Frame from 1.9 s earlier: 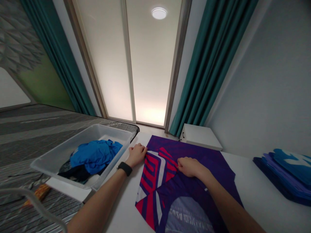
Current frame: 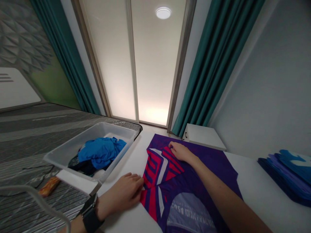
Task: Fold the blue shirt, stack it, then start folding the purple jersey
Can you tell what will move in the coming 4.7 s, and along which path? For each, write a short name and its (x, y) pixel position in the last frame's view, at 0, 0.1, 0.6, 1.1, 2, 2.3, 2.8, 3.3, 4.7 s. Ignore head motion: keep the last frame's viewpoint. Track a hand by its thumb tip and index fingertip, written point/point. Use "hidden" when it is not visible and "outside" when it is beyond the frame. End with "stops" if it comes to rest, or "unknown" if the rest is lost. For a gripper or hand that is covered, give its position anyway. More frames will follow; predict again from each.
left hand: (139, 192)/(142, 192) (138, 192)/(141, 193) (136, 192)/(139, 193) (146, 156)/(149, 156) (152, 146)/(151, 151) (153, 146)/(152, 149) (154, 146)/(153, 148) (150, 147)/(151, 146) (151, 150)/(154, 149)
right hand: (172, 149)/(169, 148) (168, 147)/(166, 145) (167, 146)/(165, 143) (166, 150)/(163, 145) (170, 147)/(168, 140) (170, 154)/(167, 146) (176, 161)/(172, 152) (175, 161)/(172, 154) (184, 158)/(180, 158)

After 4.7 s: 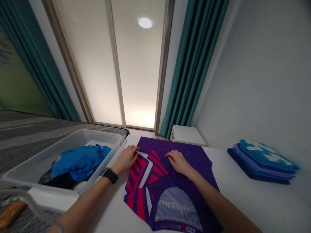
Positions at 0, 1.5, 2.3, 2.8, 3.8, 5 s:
left hand: (137, 153)/(140, 151) (136, 151)/(138, 150) (152, 174)/(152, 160) (145, 170)/(142, 158) (144, 173)/(142, 159) (136, 182)/(141, 164)
right hand: (169, 157)/(166, 158) (176, 166)/(167, 163) (165, 173)/(159, 168) (150, 147)/(150, 147) (151, 146)/(149, 144) (143, 165)/(145, 153)

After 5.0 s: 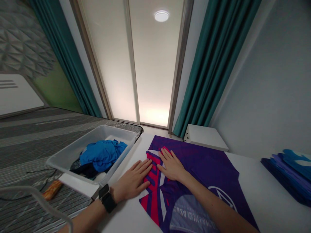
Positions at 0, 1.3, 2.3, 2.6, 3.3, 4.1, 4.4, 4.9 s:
purple jersey with pink stripes: (193, 179) (192, 181) (192, 180) (191, 179) (191, 181) (191, 185) (192, 185) (193, 190)
left hand: (149, 182)/(155, 164) (136, 221)/(150, 192) (136, 204)/(148, 187) (153, 181)/(159, 165) (147, 191)/(158, 176) (172, 204)/(180, 185) (176, 212)/(183, 187) outside/(186, 200)
right hand: (157, 165)/(159, 153) (146, 149)/(147, 150) (155, 157)/(153, 149) (161, 168)/(158, 156) (197, 171)/(191, 159) (213, 217)/(211, 191) (209, 219)/(206, 192) unknown

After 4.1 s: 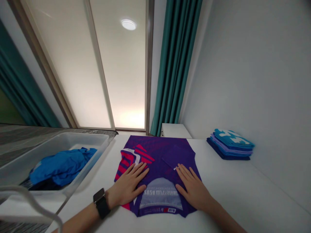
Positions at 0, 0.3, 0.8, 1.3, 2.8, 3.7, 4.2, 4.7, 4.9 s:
left hand: (145, 187)/(151, 170) (147, 191)/(152, 171) (147, 208)/(154, 179) (149, 192)/(155, 171) (124, 153)/(125, 155) (124, 154)/(124, 155) (125, 155)/(124, 154) (128, 158)/(129, 149) (135, 165)/(134, 156)

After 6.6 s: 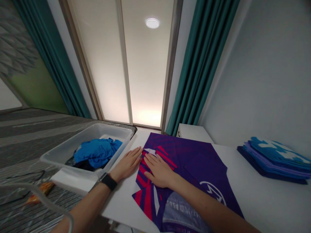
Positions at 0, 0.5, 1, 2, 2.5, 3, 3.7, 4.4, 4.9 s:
left hand: (139, 158)/(144, 150) (141, 152)/(143, 149) (141, 152)/(143, 150) (145, 148)/(146, 145) (145, 152)/(146, 148) (158, 158)/(160, 150) (167, 175)/(172, 163) (169, 192)/(175, 175) (173, 167)/(175, 156)
right hand: (144, 173)/(143, 158) (143, 177)/(142, 162) (144, 176)/(141, 164) (150, 162)/(150, 152) (152, 159)/(155, 149) (176, 161)/(175, 152) (193, 185)/(190, 170) (194, 203)/(190, 179) (184, 167)/(181, 156)

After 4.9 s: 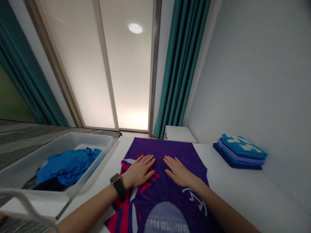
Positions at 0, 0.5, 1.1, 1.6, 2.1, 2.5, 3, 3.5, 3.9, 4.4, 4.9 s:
purple jersey with pink stripes: (164, 181) (163, 175) (161, 173) (162, 173) stops
left hand: (155, 172)/(157, 160) (141, 143)/(144, 144) (135, 136)/(136, 138) (144, 142)/(144, 138) (153, 161)/(155, 152) (153, 168)/(155, 157) (144, 149)/(147, 145) (133, 137)/(134, 137) (134, 137)/(135, 139) (136, 134)/(136, 137) (151, 152)/(150, 157)
right hand: (166, 170)/(163, 159) (162, 163)/(158, 156) (162, 163)/(157, 156) (164, 161)/(160, 153) (168, 168)/(167, 157) (171, 176)/(168, 163) (163, 166)/(161, 157) stops

